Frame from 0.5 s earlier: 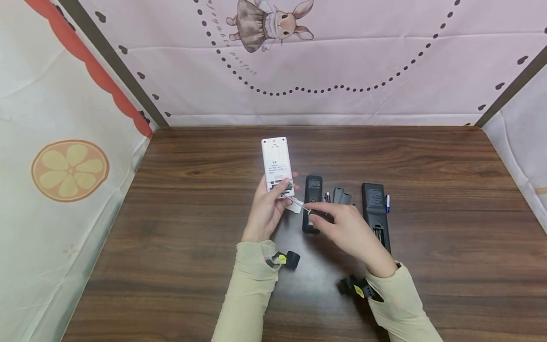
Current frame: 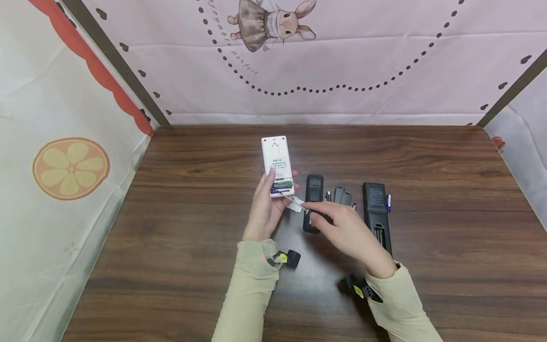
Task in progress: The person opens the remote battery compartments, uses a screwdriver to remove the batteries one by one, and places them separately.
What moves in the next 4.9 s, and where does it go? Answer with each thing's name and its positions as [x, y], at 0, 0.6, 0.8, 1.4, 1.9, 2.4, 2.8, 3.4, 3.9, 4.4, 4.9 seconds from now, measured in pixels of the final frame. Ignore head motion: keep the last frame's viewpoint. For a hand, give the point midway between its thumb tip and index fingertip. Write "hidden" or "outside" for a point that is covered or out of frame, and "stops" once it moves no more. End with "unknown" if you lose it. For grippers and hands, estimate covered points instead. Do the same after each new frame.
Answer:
white remote control: [278, 166] [278, 166] [277, 166] [274, 171] [272, 170] [269, 170] [258, 170] [272, 166] [297, 172] stops
black-handled screwdriver: [313, 212] [307, 216] [307, 217] [298, 219] [299, 217] [298, 216] [313, 206] [324, 197] [331, 195] stops
blue battery: [281, 191] [283, 193] [285, 193] [291, 195] [289, 190] [284, 190] [271, 191] hidden hidden hidden [297, 196]
left hand: [266, 167] [263, 167] [264, 168] [268, 172] [263, 170] [258, 169] [255, 172] [263, 174] [277, 174] [283, 173] [284, 171]
right hand: [296, 209] [291, 215] [291, 217] [290, 218] [287, 215] [288, 214] [299, 203] [309, 195] [315, 193] stops

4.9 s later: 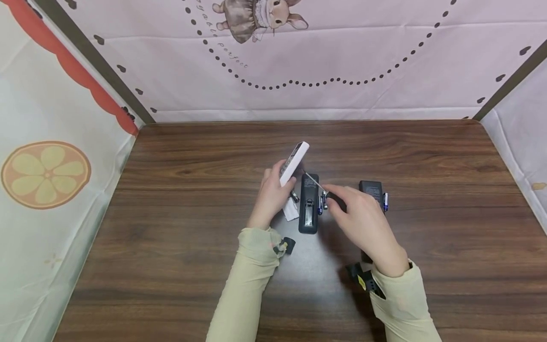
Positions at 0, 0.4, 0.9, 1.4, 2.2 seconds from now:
white remote control: [292, 165] [289, 164] [274, 163] [259, 180] [262, 198]
black-handled screwdriver: [328, 194] [327, 194] [326, 194] [343, 192] [406, 196]
left hand: [279, 169] [277, 168] [265, 170] [250, 185] [247, 192]
right hand: [314, 192] [314, 193] [314, 193] [326, 190] [390, 187]

